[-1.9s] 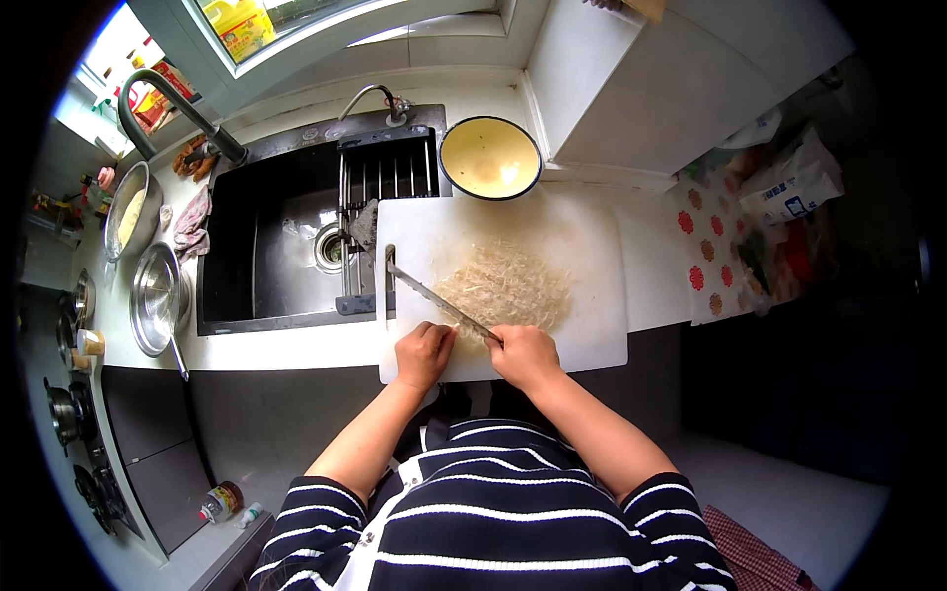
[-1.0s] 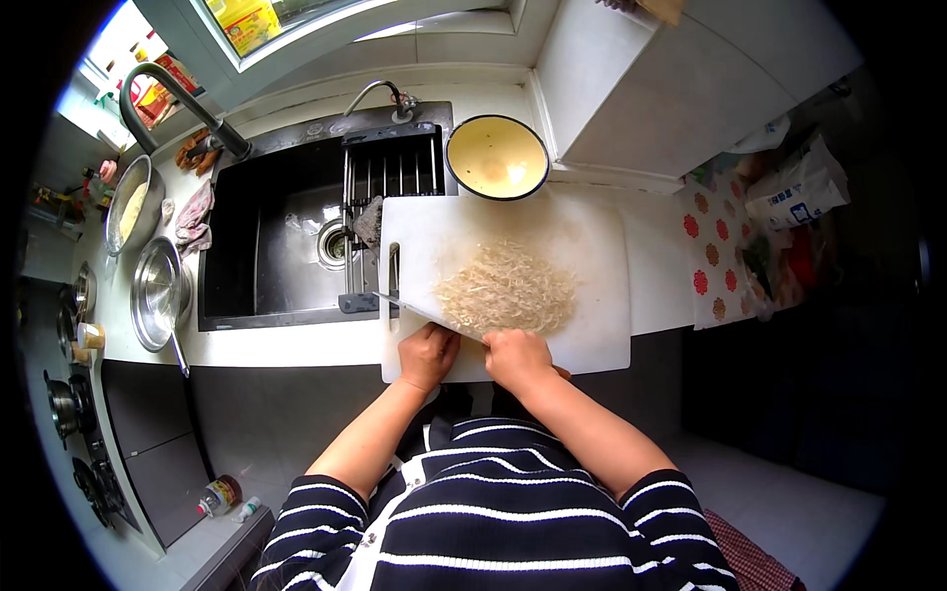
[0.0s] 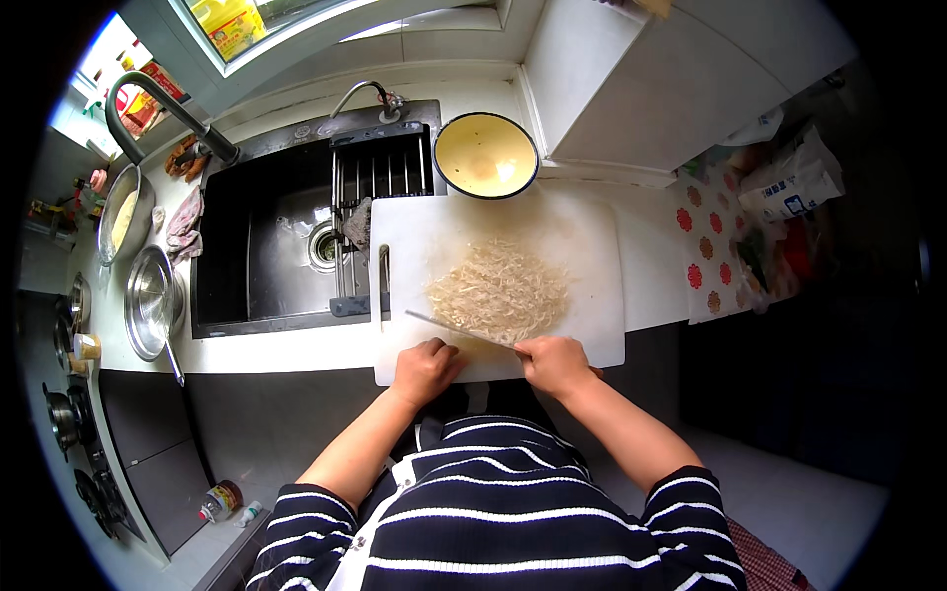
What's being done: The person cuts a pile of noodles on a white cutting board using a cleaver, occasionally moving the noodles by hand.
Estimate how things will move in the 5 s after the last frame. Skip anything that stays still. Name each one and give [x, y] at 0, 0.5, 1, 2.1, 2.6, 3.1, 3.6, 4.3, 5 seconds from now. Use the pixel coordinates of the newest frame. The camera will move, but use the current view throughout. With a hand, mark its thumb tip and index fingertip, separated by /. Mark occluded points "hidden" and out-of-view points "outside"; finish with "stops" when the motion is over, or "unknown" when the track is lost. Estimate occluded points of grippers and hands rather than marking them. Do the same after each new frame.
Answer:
cleaver with wooden handle: [472, 334] [486, 324] [479, 329] [475, 329] [467, 333] [453, 332] [445, 332] [465, 328] [481, 305]
left hand: [461, 359]/[453, 355] [473, 358]/[457, 354] [485, 358]/[462, 360] [470, 351]/[452, 357] [471, 356]/[453, 360] [456, 355]/[441, 363] [457, 355]/[444, 360] [468, 358]/[466, 352] [338, 272]/[353, 273]
right hand: [529, 358]/[522, 356] [535, 350]/[528, 347] [529, 354]/[526, 355] [517, 361]/[515, 361] [509, 362]/[509, 364] [499, 361]/[497, 359] [495, 361]/[493, 361] [505, 359]/[506, 361] [514, 340]/[516, 345]

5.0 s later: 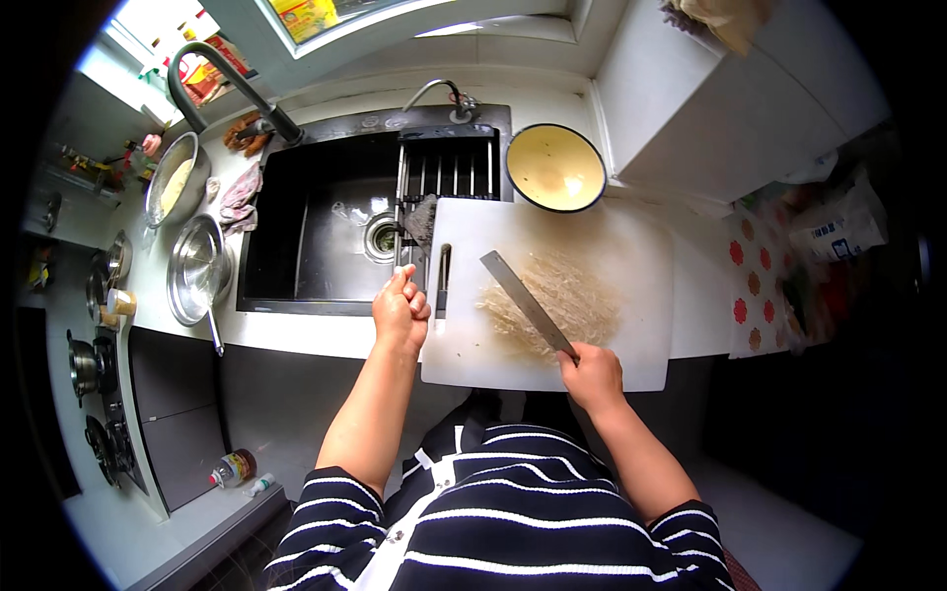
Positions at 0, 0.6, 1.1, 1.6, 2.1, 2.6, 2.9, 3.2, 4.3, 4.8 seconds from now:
cleaver with wooden handle: [536, 315] [528, 315] [504, 332] [499, 334] [494, 334] [496, 328] [493, 331] [486, 330] [506, 297] [515, 294]
left hand: [396, 265]/[411, 268] [395, 264]/[395, 261] [507, 361]/[500, 358] [506, 360]/[498, 361] [506, 361]/[496, 363] [503, 359]/[497, 358] [501, 359]/[497, 359] [498, 358]/[494, 357] [478, 300]/[473, 296] [486, 285]/[481, 282]
right hand: [563, 353]/[564, 358] [556, 353]/[558, 355] [541, 369]/[543, 371] [536, 368]/[536, 370] [529, 368]/[533, 370] [534, 363]/[536, 366] [533, 363]/[534, 366] [531, 362]/[531, 363] [554, 338]/[551, 337] [553, 335]/[556, 335]

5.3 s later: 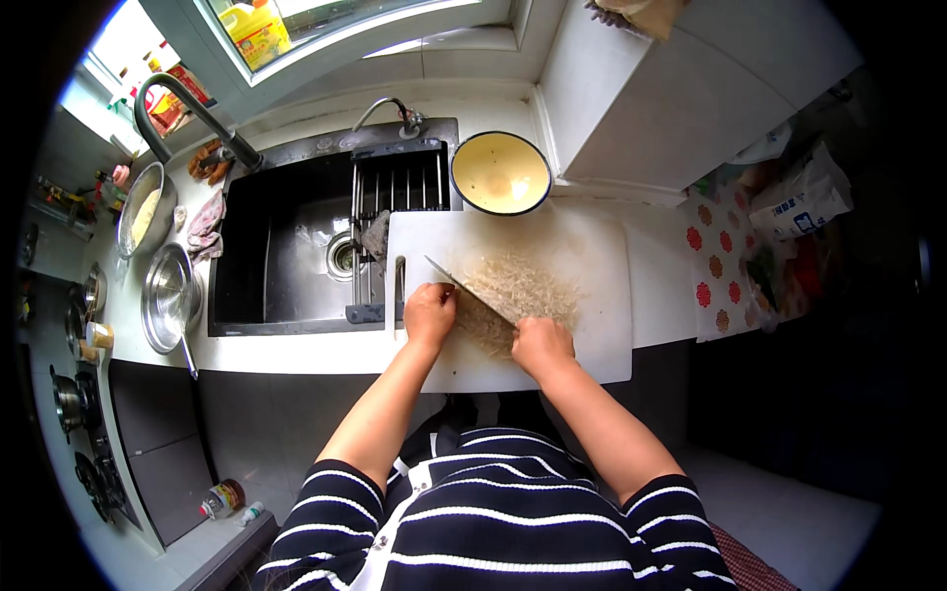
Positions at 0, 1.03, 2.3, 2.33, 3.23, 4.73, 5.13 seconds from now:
cleaver with wooden handle: [478, 297] [494, 281] [472, 283] [474, 283] [487, 319] [535, 315] [539, 323]
left hand: [454, 292]/[451, 291] [460, 296]/[459, 291] [446, 305]/[445, 298] [448, 305]/[448, 298] [459, 332]/[455, 332] [498, 333]/[496, 334] [505, 344]/[504, 346]
right hand: [520, 336]/[521, 335] [533, 325]/[532, 322] [520, 311]/[516, 305] [520, 312]/[516, 306] [537, 342]/[532, 341] [570, 296]/[566, 301] [574, 297]/[570, 303]

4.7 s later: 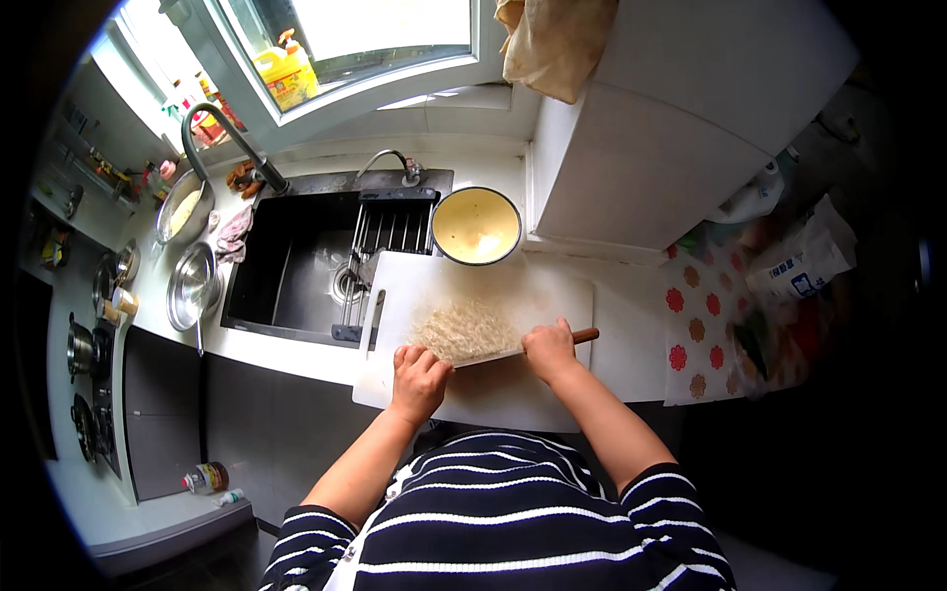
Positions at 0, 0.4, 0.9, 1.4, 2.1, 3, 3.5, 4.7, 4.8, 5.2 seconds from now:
cleaver with wooden handle: [491, 358] [492, 365] [497, 373] [500, 377] [500, 387] [500, 388] [491, 399] [487, 360] [488, 360] [485, 352]
left hand: [449, 368]/[446, 368] [452, 378]/[450, 379] [456, 385]/[454, 388] [458, 390]/[456, 393] [459, 399]/[457, 401] [456, 397]/[455, 400] [447, 407]/[446, 409] [440, 364]/[440, 368] [440, 364]/[440, 367] [440, 357]/[439, 360]
right hand: [533, 345]/[529, 350] [535, 347]/[532, 352] [539, 358]/[536, 362] [544, 364]/[541, 368] [545, 377]/[542, 379] [544, 381]/[542, 385] [536, 392]/[535, 394] [530, 356]/[527, 357] stops

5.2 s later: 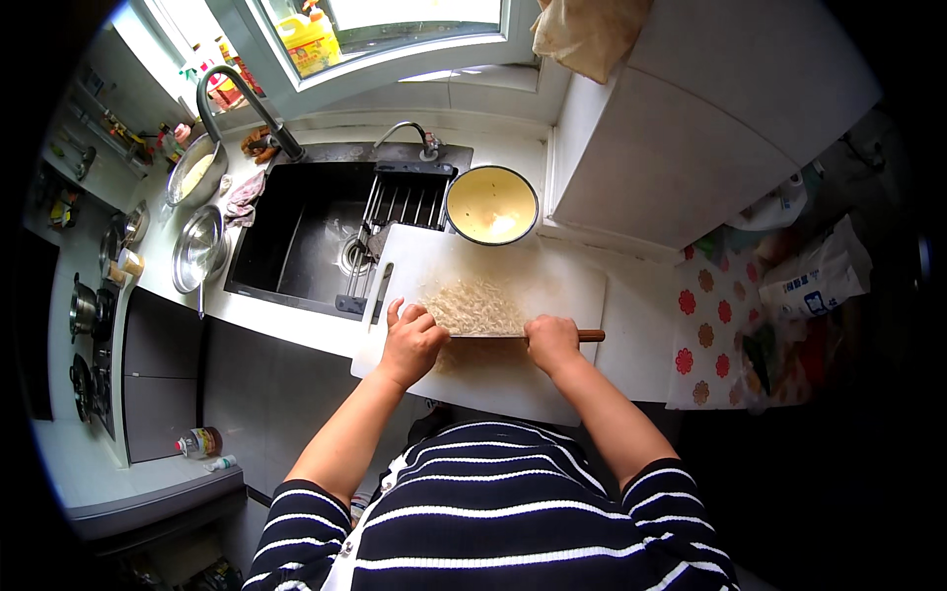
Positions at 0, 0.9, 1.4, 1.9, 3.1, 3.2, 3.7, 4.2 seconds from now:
cleaver with wooden handle: [490, 335] [490, 322] [487, 313] [488, 308] [487, 295] [490, 288] stops
left hand: [443, 336]/[442, 339] [442, 322]/[441, 329] [439, 310]/[439, 315] [441, 303]/[440, 306] [443, 285]/[441, 287] [444, 282]/[442, 284] [445, 281]/[444, 284] [446, 275]/[444, 276]
right hand: [535, 337]/[532, 339] [534, 323]/[531, 325] [531, 317]/[528, 318] [532, 315]/[528, 314] [534, 298]/[528, 297] [536, 293]/[530, 292] stops

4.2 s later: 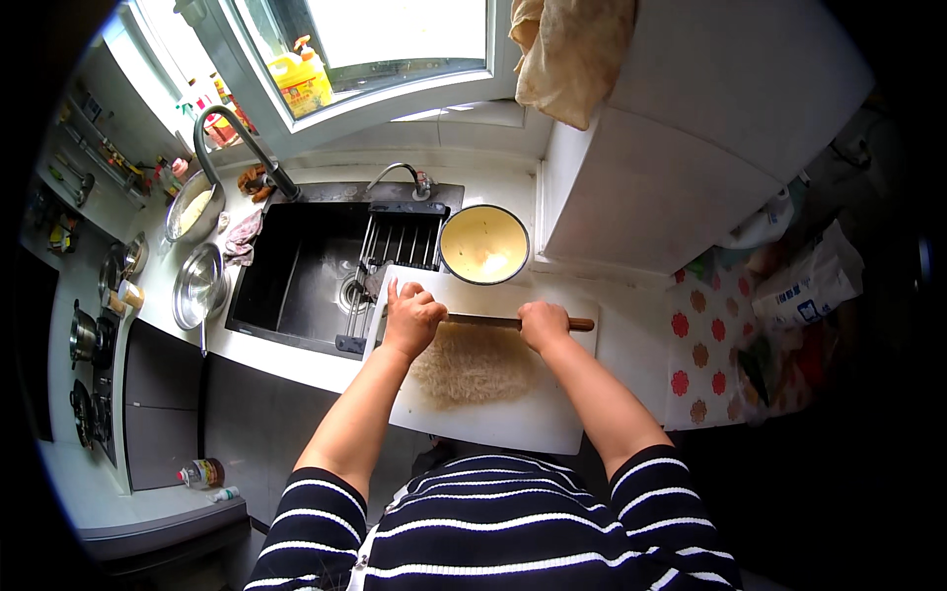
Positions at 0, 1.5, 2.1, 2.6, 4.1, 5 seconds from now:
left hand: [442, 314]/[440, 316] [438, 332]/[437, 335] [438, 314]/[439, 319] [439, 309]/[440, 313] [436, 297]/[439, 302] [436, 311]/[437, 316]

